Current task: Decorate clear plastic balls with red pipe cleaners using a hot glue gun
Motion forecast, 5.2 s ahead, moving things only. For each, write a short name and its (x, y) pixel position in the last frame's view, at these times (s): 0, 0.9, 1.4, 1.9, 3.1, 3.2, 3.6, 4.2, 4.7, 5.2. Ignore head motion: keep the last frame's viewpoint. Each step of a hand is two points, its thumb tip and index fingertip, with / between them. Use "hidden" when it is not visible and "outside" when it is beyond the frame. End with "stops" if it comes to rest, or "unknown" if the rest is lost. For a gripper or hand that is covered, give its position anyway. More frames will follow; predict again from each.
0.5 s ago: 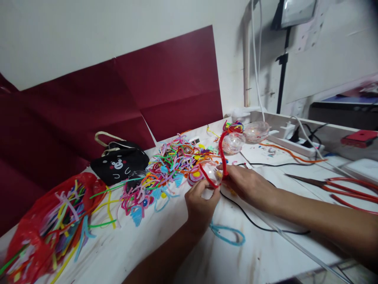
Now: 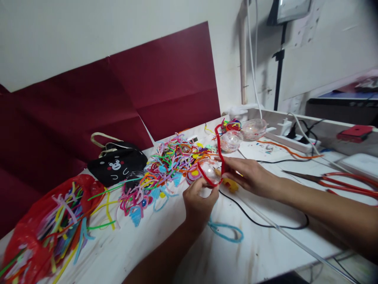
clear plastic half-ball with red pipe cleaner: (210, 173) (210, 172) (209, 173) (207, 171) (198, 168) (198, 168) (199, 169) (199, 169) (205, 170) (210, 173)
left hand: (216, 186)/(214, 186) (219, 185)/(212, 182) (219, 185)/(211, 183) (218, 182)/(210, 181) (209, 177)/(201, 174) (209, 177)/(202, 175) (211, 179)/(203, 175) (212, 179)/(204, 177) (217, 182)/(209, 180) (222, 187)/(213, 182)
right hand: (224, 175)/(212, 162) (222, 173)/(213, 167) (220, 173)/(215, 171) (217, 172)/(212, 165) (207, 166)/(197, 161) (207, 167)/(196, 162) (209, 168)/(198, 163) (209, 169)/(201, 163) (213, 174)/(211, 166) (221, 180)/(215, 163)

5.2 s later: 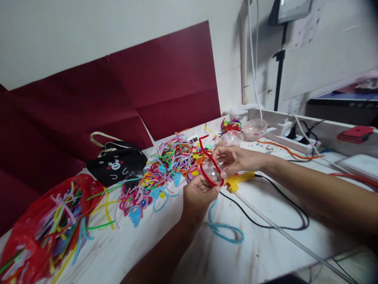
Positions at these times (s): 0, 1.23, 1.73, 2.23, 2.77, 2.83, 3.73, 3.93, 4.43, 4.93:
clear plastic half-ball with red pipe cleaner: (211, 173) (210, 171) (203, 166) (184, 158) (184, 159) (185, 158) (197, 170) (196, 171) (192, 174) (193, 172)
left hand: (223, 187)/(214, 183) (221, 183)/(212, 178) (210, 172)/(202, 170) (190, 162)/(182, 164) (195, 165)/(186, 166) (196, 166)/(186, 166) (203, 174)/(196, 175) (202, 175)/(195, 175) (197, 175)/(191, 176) (195, 175)/(188, 175)
right hand: (221, 180)/(216, 163) (218, 176)/(214, 161) (215, 167)/(213, 158) (249, 193)/(243, 198) (251, 204)/(239, 204) (252, 204)/(237, 201) (237, 179)/(226, 176) (237, 178)/(230, 178) (236, 180)/(232, 176) (232, 186)/(234, 182)

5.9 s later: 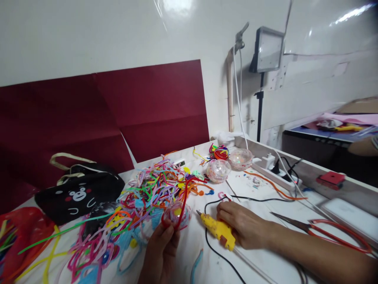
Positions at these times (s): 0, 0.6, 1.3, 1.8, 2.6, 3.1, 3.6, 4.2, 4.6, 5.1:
clear plastic half-ball with red pipe cleaner: (176, 216) (177, 215) (178, 215) (177, 214) (178, 217) (178, 217) (181, 220) (185, 224) (190, 227) (192, 228)
multicolored pipe-cleaner-decorated ball: (219, 153) (219, 153) (219, 153) (219, 153) (217, 153) (215, 151) (210, 147) (206, 162) (201, 169) (197, 173)
left hand: (176, 224)/(167, 222) (176, 226)/(168, 222) (177, 225)/(169, 221) (177, 225)/(169, 219) (180, 227)/(174, 224) (180, 228)/(174, 225) unknown
right hand: (219, 238)/(220, 229) (223, 237)/(221, 230) (224, 238)/(221, 232) (235, 215)/(220, 209) (215, 150)/(215, 146) (214, 152)/(215, 147) (211, 156)/(207, 136) (207, 174)/(203, 145) (202, 183)/(194, 158) (200, 189)/(191, 157)

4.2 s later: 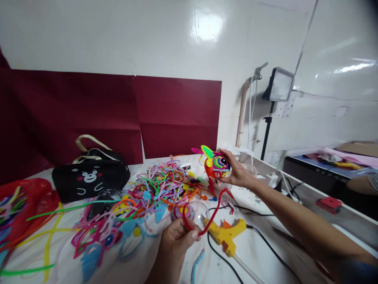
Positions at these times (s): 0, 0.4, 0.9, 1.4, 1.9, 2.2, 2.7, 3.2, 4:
clear plastic half-ball with red pipe cleaner: (196, 216) (200, 219) (201, 221) (205, 224) (206, 224) (206, 224) (205, 223) (197, 217) (204, 221)
multicolored pipe-cleaner-decorated ball: (218, 166) (214, 171) (211, 174) (206, 177) (200, 183) (198, 187) (199, 184) (203, 183) (208, 182)
left hand: (198, 231)/(193, 230) (201, 236)/(197, 234) (204, 238)/(199, 235) (209, 243)/(202, 239) (211, 245)/(204, 241) (210, 244)/(204, 240) (211, 245)/(203, 242) (203, 237)/(199, 235) (201, 241)/(204, 246)
right hand: (217, 178)/(218, 150) (213, 184)/(211, 159) (211, 189)/(210, 158) (206, 196)/(204, 162) (198, 198)/(200, 170) (194, 202)/(197, 174) (194, 195)/(197, 178) (202, 193)/(202, 176) (209, 199)/(203, 168)

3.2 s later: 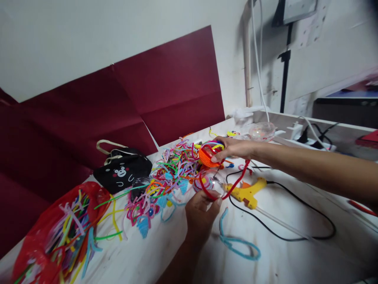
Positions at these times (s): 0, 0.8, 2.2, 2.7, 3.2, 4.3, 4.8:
clear plastic half-ball with red pipe cleaner: (213, 184) (219, 186) (244, 215) (243, 213) (240, 209) (231, 201) (234, 204)
multicolored pipe-cleaner-decorated ball: (211, 154) (216, 151) (215, 175) (213, 171) (208, 175) (206, 170) (208, 174)
left hand: (221, 199)/(217, 198) (219, 202)/(223, 205) (237, 238)/(235, 225) (232, 232)/(235, 210) (229, 224)/(230, 205) (221, 214)/(221, 199) (221, 216)/(225, 199)
right hand: (211, 163)/(210, 147) (220, 166)/(209, 139) (234, 187)/(200, 170) (226, 183)/(200, 162) (218, 192)/(199, 164) (211, 187)/(199, 155) (215, 193)/(198, 160)

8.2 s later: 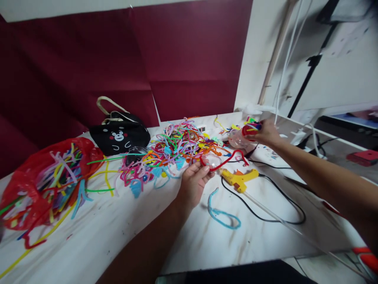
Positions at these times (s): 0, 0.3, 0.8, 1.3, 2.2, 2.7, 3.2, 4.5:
clear plastic half-ball with red pipe cleaner: (210, 161) (208, 158) (207, 159) (205, 159) stops
multicolored pipe-cleaner-decorated ball: hidden (253, 130) (271, 150) stops

